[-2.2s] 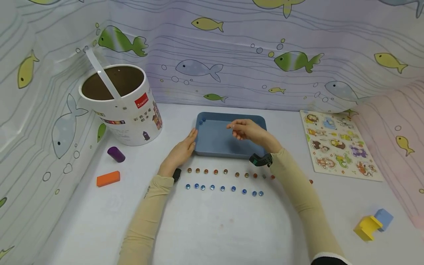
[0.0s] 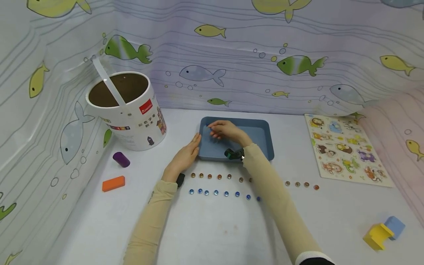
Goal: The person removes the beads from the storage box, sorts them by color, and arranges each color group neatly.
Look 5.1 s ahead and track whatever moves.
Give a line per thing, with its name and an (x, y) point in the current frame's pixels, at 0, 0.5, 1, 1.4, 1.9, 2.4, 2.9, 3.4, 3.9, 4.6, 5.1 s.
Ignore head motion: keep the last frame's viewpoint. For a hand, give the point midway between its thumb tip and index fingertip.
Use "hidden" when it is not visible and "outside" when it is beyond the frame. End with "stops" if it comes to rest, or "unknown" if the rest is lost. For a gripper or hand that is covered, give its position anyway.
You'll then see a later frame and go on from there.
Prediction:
blue glass bead: hidden (234, 131) (258, 146) (271, 166) (276, 196) (276, 198) (278, 201) stops
right hand: (206, 127) (228, 124) (251, 140) (265, 165) (273, 196) (271, 198) (278, 178) (253, 144) (224, 125) (203, 122) (203, 126)

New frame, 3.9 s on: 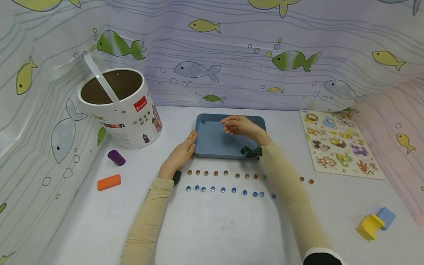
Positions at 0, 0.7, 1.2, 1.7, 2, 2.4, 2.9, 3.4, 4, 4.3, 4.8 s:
blue glass bead: (203, 121) hidden hidden hidden hidden hidden (221, 126) (226, 128) (251, 143) (266, 153) (283, 186)
right hand: (219, 122) (199, 119) (199, 123) (203, 130) (205, 128) (209, 120) (214, 118) (221, 123) (245, 141) (262, 151) (276, 187)

